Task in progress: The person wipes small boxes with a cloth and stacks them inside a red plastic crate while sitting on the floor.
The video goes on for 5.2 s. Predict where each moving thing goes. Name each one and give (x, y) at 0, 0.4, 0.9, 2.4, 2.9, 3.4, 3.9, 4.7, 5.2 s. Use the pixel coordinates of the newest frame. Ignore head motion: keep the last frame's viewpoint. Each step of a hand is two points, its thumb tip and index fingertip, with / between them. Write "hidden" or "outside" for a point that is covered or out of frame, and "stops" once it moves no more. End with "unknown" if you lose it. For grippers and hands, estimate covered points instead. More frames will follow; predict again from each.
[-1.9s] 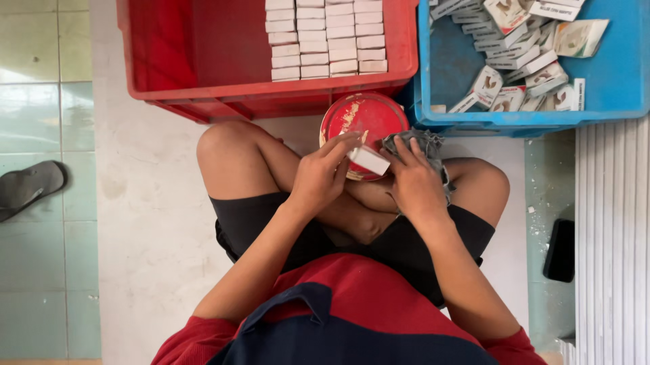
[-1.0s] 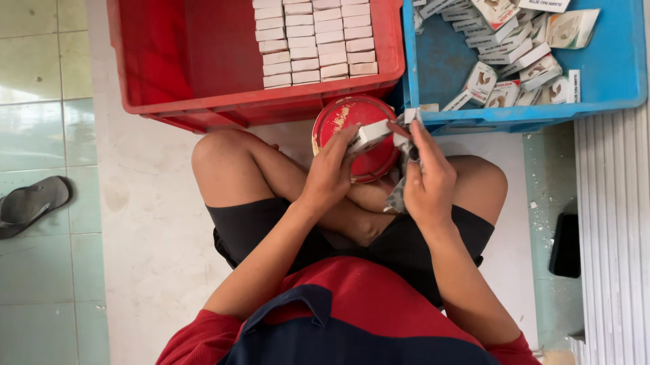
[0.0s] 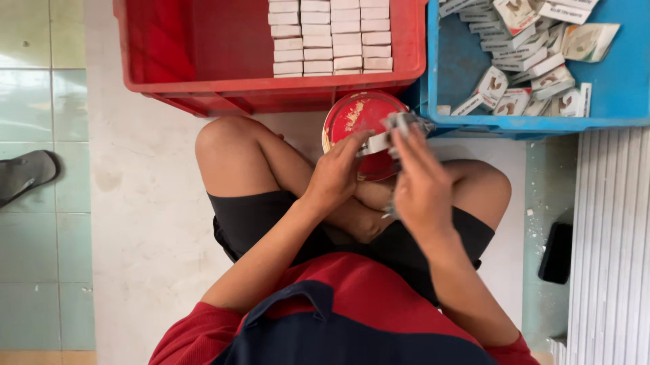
grey patterned cloth: (406, 134) (402, 136) (496, 194) (481, 188) stops
left hand: (362, 156)/(374, 132) (354, 158)/(363, 135) (357, 171)/(362, 150) (377, 183)/(366, 142) (371, 163)/(376, 139) (373, 165)/(372, 153) (377, 155)/(374, 151) (388, 158)/(390, 144) (387, 162)/(384, 135)
right hand: (408, 162)/(394, 129) (394, 160)/(381, 134) (435, 192)/(421, 160) (374, 158)/(407, 115) (386, 151)/(395, 129) (384, 166)/(395, 134) (381, 165)/(391, 132) (392, 155)/(391, 144) (395, 150)/(397, 149)

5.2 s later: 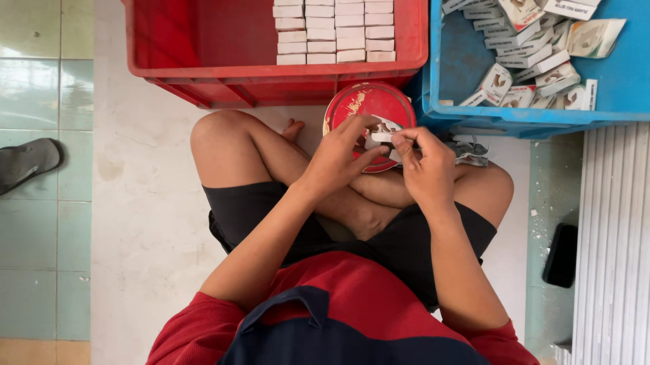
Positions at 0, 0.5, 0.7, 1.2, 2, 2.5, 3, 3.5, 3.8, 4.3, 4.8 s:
small white printed box: (382, 139) (391, 134) (392, 135) (390, 130) stops
left hand: (385, 150)/(382, 122) (385, 129)/(378, 125) (384, 121)/(377, 125) (386, 128)/(373, 119) (360, 120)/(378, 110) (369, 127)/(376, 110) (374, 125)/(380, 111) (375, 127)/(382, 112) (378, 127)/(384, 119) (377, 128)/(381, 122) (377, 129)/(380, 123)
right hand: (393, 137)/(395, 137) (397, 129)/(411, 127) (398, 121)/(408, 124) (394, 125)/(403, 114) (422, 133)/(418, 106) (419, 134)/(418, 106) (408, 127)/(410, 121) (405, 129)/(408, 125) (406, 128)/(408, 126) (411, 125)/(415, 129) (409, 123)/(412, 130)

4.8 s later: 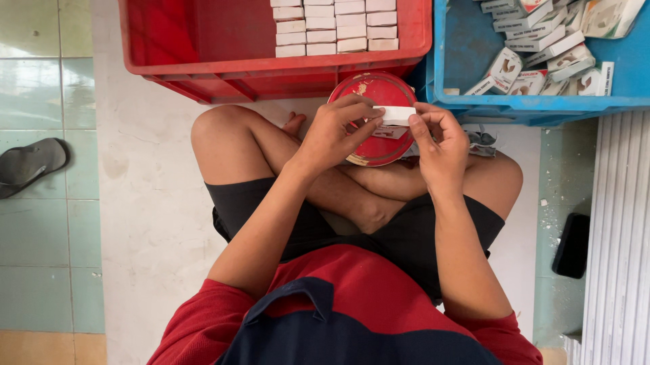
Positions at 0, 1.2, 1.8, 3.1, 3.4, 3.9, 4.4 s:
small white printed box: (393, 121) (391, 118) (392, 118) (392, 122) (392, 122) (384, 143) (362, 145)
left hand: (379, 122)/(381, 114) (387, 125)/(383, 116) (387, 125)/(387, 112) (385, 124)/(390, 116) (379, 155)/(391, 95) (373, 176)/(382, 113) (378, 176)/(386, 114)
right hand: (412, 114)/(415, 121) (403, 118)/(417, 123) (406, 122)/(411, 117) (402, 127)/(409, 125) (402, 128)/(416, 103) (378, 134)/(402, 113) (398, 128)/(391, 131)

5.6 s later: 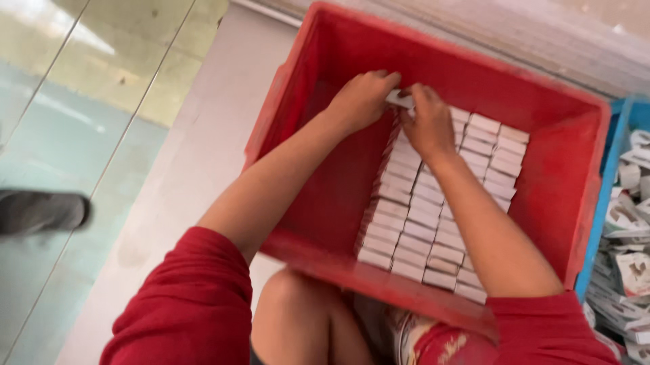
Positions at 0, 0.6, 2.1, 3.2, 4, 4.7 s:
left hand: (381, 101)/(388, 89) (386, 101)/(388, 99) outside outside outside outside
right hand: (402, 110)/(405, 95) (399, 116)/(402, 105) outside/(480, 361) outside outside outside

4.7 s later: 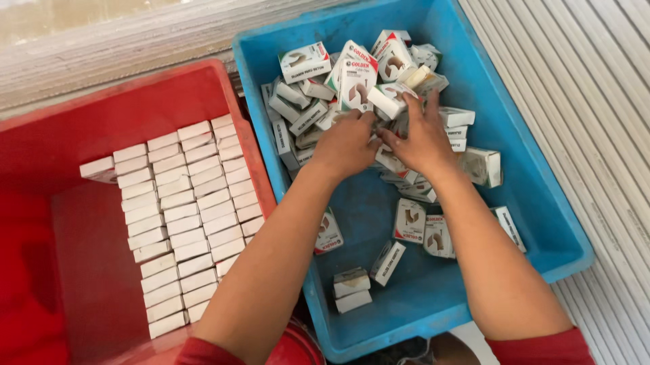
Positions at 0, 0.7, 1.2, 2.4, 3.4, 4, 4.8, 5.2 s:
small white printed box: (387, 101) (386, 117) (378, 124) (395, 142) (382, 142) (377, 161) (379, 165) (378, 167)
left hand: (377, 141)/(372, 123) (392, 157)/(364, 90) (394, 158)/(355, 111) (394, 168)/(367, 114) (390, 186)/(370, 102) (373, 194)/(368, 138) stops
right hand: (378, 134)/(403, 95) (385, 147)/(402, 119) (398, 156)/(398, 123) (411, 150)/(404, 118) (382, 180)/(389, 119) (381, 192)/(381, 138) (384, 194)/(382, 141) (379, 202)/(382, 146)

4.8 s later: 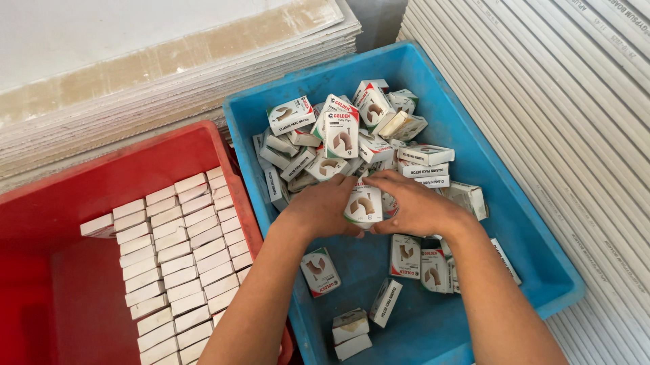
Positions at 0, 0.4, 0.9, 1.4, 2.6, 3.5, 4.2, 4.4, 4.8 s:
small white printed box: (365, 204) (364, 206) outside outside outside outside outside outside outside
left hand: (361, 236)/(356, 182) (361, 237)/(355, 180) outside outside outside outside outside outside outside
right hand: (370, 232)/(366, 180) (367, 241)/(366, 185) outside outside outside outside outside outside outside

